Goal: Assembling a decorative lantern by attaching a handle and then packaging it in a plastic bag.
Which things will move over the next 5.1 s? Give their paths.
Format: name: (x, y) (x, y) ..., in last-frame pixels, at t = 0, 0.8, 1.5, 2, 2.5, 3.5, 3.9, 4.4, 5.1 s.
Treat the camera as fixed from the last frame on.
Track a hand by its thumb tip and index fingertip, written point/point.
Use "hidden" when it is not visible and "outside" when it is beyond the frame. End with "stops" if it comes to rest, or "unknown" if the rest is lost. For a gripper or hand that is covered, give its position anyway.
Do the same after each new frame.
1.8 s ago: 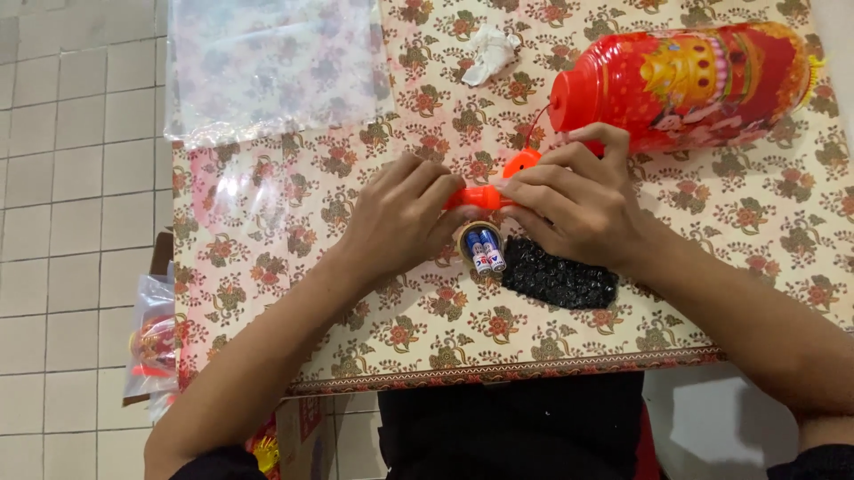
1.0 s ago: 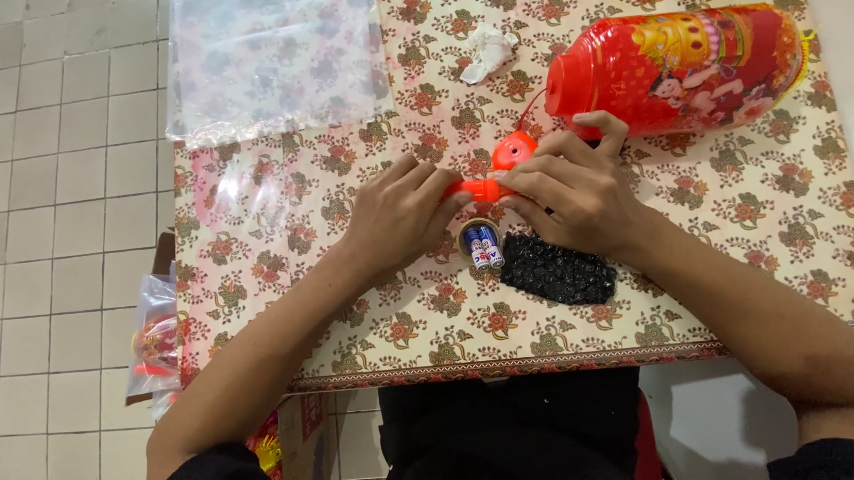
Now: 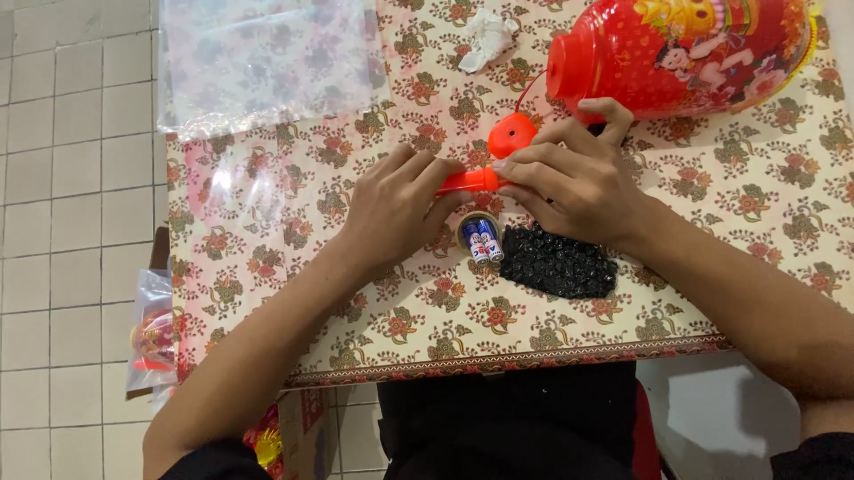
red decorated lantern: (683, 56) (683, 56) (683, 56) (648, 58) (630, 72) (390, 107) (383, 110) (408, 129) (420, 115)
orange lantern handle: (464, 181) (461, 188) (458, 191) (423, 128) (411, 117) (323, 91) (324, 82) (363, 93) (364, 91)
crumpled white tissue: (486, 40) (486, 40) (486, 40) (486, 40) (486, 40) (500, 57) (423, 96) (439, 115) (415, 235)
left hand: (468, 196)/(461, 171) (458, 182)/(462, 182) (474, 184)/(471, 169) (426, 145)/(419, 130) (407, 140)/(421, 130) (348, 114)/(361, 80) (358, 117)/(367, 80) (396, 138)/(390, 82) (393, 140)/(350, 75)
right hand: (494, 183)/(504, 172) (491, 193)/(504, 183) (497, 201)/(513, 193) (624, 144)/outside (649, 107)/outside (484, 61)/(493, 47) (447, 156)/(417, 98) (433, 136)/(421, 116) (402, 219)/(365, 182)

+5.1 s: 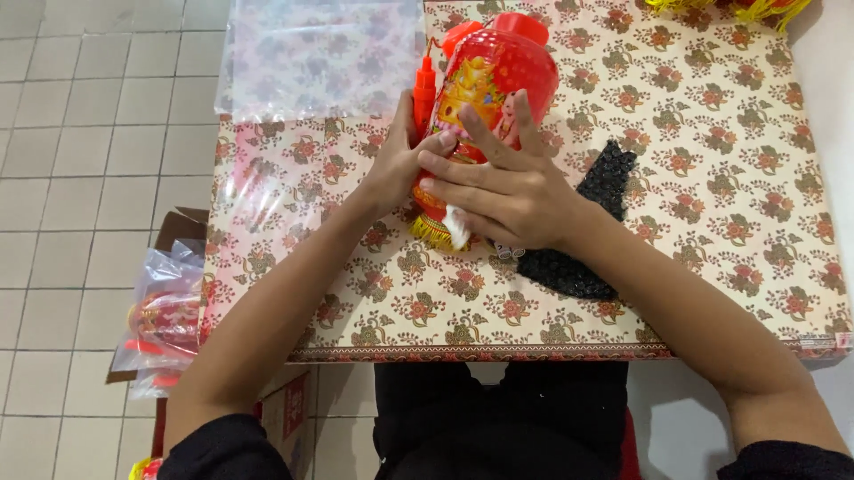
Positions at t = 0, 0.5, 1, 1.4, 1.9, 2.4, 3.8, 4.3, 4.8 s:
red decorated lantern: (483, 117) (489, 117) (467, 118) (470, 130) (469, 129) (466, 127) (512, 160) (515, 110) (532, 133)
orange lantern handle: (423, 99) (429, 96) (416, 90) (432, 94) (426, 82) (426, 74) (477, 133) (430, 104) (453, 109)
crumpled white tissue: (458, 224) (466, 193) (500, 135) (499, 150) (466, 214) (433, 241) (534, 146) (555, 163) (632, 140)
left hand: (449, 140)/(406, 86) (452, 133)/(420, 88) (445, 129)/(436, 99) (445, 142)/(454, 99) (425, 132)/(457, 80) (404, 127)/(463, 96) (503, 224)/(489, 124) (480, 170)/(468, 102) (462, 171)/(502, 140)
right hand: (447, 209)/(422, 171) (455, 194)/(469, 112) (501, 111)/(545, 45) (504, 113)/(494, 60) (429, 190)/(421, 150) (415, 243)/(409, 197) (562, 106)/(544, 43) (565, 142)/(599, 53) (605, 183)/(664, 43)

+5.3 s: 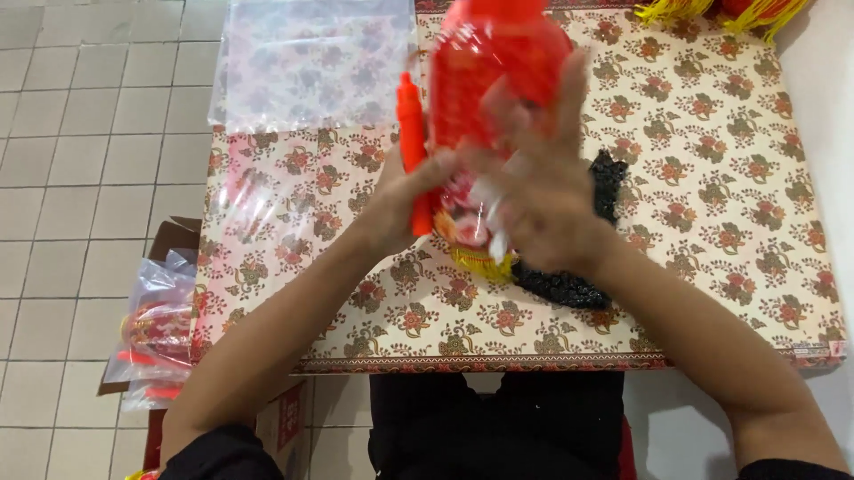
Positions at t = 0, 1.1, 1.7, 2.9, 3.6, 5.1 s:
red decorated lantern: (494, 120) (513, 111) (440, 104) (441, 105) (499, 111) (470, 114)
orange lantern handle: (414, 149) (473, 175) (384, 167) (383, 152) (420, 168) (404, 132)
crumpled white tissue: (494, 220) (530, 134) (512, 190) (520, 160) (606, 134) (595, 98)
left hand: (456, 168)/(487, 140) (511, 192)/(461, 102) (373, 108)/(443, 93) (436, 182)/(451, 118) (500, 215)/(474, 116) (423, 130)/(463, 126)
right hand: (502, 191)/(474, 145) (522, 121)/(590, 37) (514, 170)/(510, 86) (524, 138)/(526, 89) (536, 165)/(606, 51) (527, 106)/(514, 69)

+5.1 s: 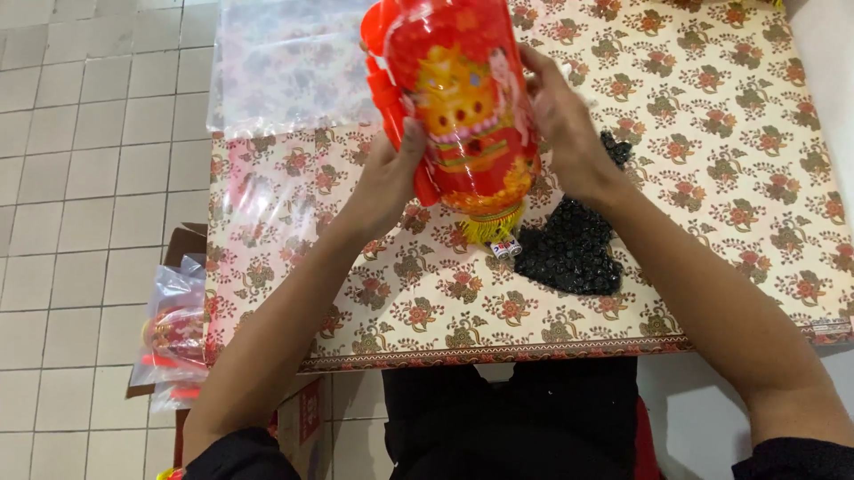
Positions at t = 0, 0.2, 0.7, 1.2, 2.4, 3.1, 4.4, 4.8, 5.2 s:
red decorated lantern: (464, 104) (471, 103) (509, 84) (496, 89) (480, 96) (382, 68) (300, 46) (359, 59) (359, 64)
orange lantern handle: (398, 127) (399, 119) (389, 72) (377, 74) (382, 86) (288, 56) (190, 45) (287, 38) (287, 44)
clear plastic bag: (294, 67) (294, 67) (294, 67) (294, 67) (294, 67) (294, 67) outside (643, 44) (620, 53)
left hand: (415, 123)/(458, 116) (421, 113)/(442, 91) (383, 94)/(396, 67) (380, 103)/(386, 62) (461, 207)/(361, 61) (400, 128)/(267, 32) (299, 121)/(209, 42) (338, 76)/(288, 16) (343, 80)/(292, 25)
right hand: (521, 92)/(508, 54) (493, 133)/(516, 45) (544, 90)/(545, 47) (529, 107)/(536, 54) (501, 180)/(490, 109) (483, 121)/(473, 116) outside outside outside

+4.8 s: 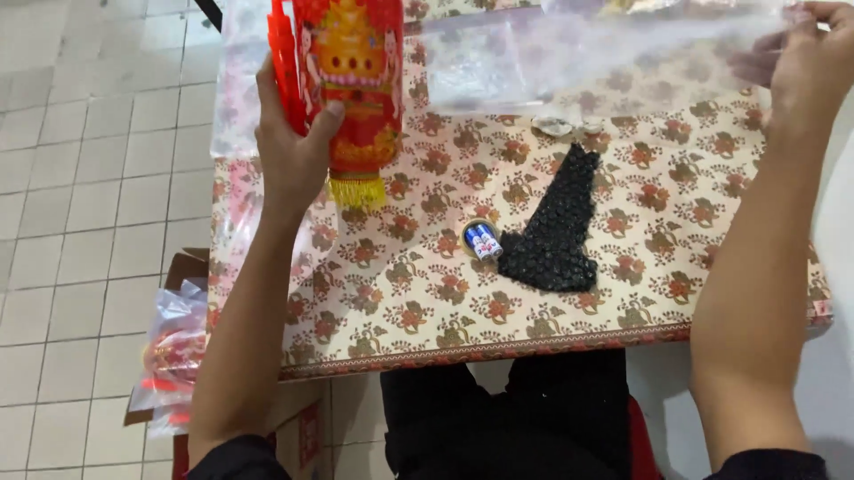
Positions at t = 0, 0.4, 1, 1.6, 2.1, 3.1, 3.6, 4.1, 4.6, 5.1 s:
red decorated lantern: (350, 83) (350, 87) (349, 86) (360, 90) (370, 92) (406, 148) (392, 134) (409, 160) (399, 174) (398, 182)
orange lantern handle: (286, 67) (286, 72) (285, 72) (301, 76) (300, 74) (365, 112) (334, 99) (355, 119) (350, 131) (363, 140)
clear plastic bag: (600, 60) (582, 69) (583, 74) (586, 81) (587, 109) (605, 102) (604, 109) (588, 104) (590, 101) (563, 124)
left hand: (331, 98)/(286, 48) (336, 101)/(289, 56) (336, 98)/(292, 56) (350, 107)/(307, 66) (349, 118)/(308, 52) (381, 184)/(367, 95) (351, 172)/(335, 59) (365, 172)/(368, 80) (353, 194)/(366, 100) (364, 180)/(380, 112)
right hand: (806, 7)/(791, 9) (772, 8)/(760, 17) unknown

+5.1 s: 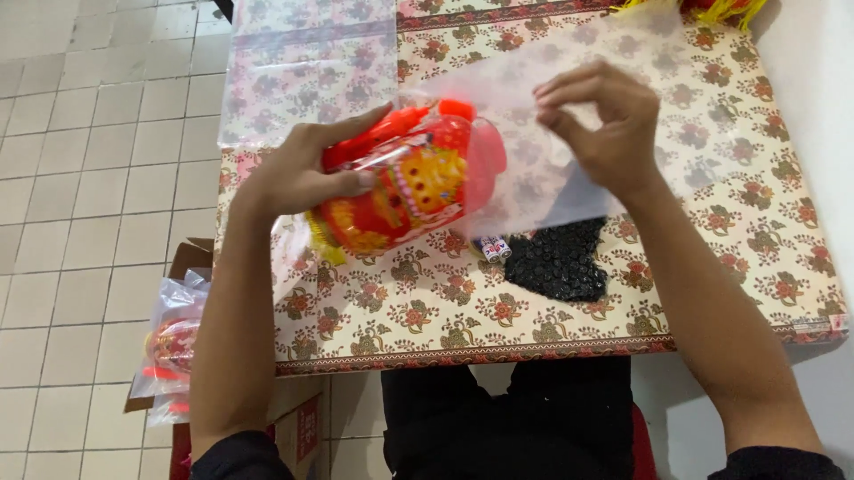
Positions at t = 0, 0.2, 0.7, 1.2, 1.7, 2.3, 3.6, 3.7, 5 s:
red decorated lantern: (407, 180) (427, 179) (480, 172) (535, 144) (507, 90) (498, 107) (512, 130) (513, 130) (517, 116)
orange lantern handle: (374, 136) (390, 143) (443, 106) (474, 99) (435, 47) hidden (454, 93) (450, 99) hidden
clear plastic bag: (580, 127) (564, 134) (580, 128) (544, 131) (448, 131) (447, 154) (487, 169) (485, 169) (532, 112)
left hand: (374, 177)/(392, 109) (413, 192)/(410, 105) (454, 194)/(438, 124) (475, 197)/(475, 146) (454, 175)/(457, 148) (363, 184)/(394, 142) (402, 168)/(392, 166) (396, 159)/(392, 155) (404, 136)/(388, 76)
right hand: (536, 105)/(544, 104) (501, 151)/(509, 149) (499, 147)/(507, 146) (459, 143)/(459, 148) (338, 140)/(329, 132) (418, 117)/(394, 84) (504, 244)/(506, 243) (513, 250)/(518, 248) (646, 153)/(682, 137)

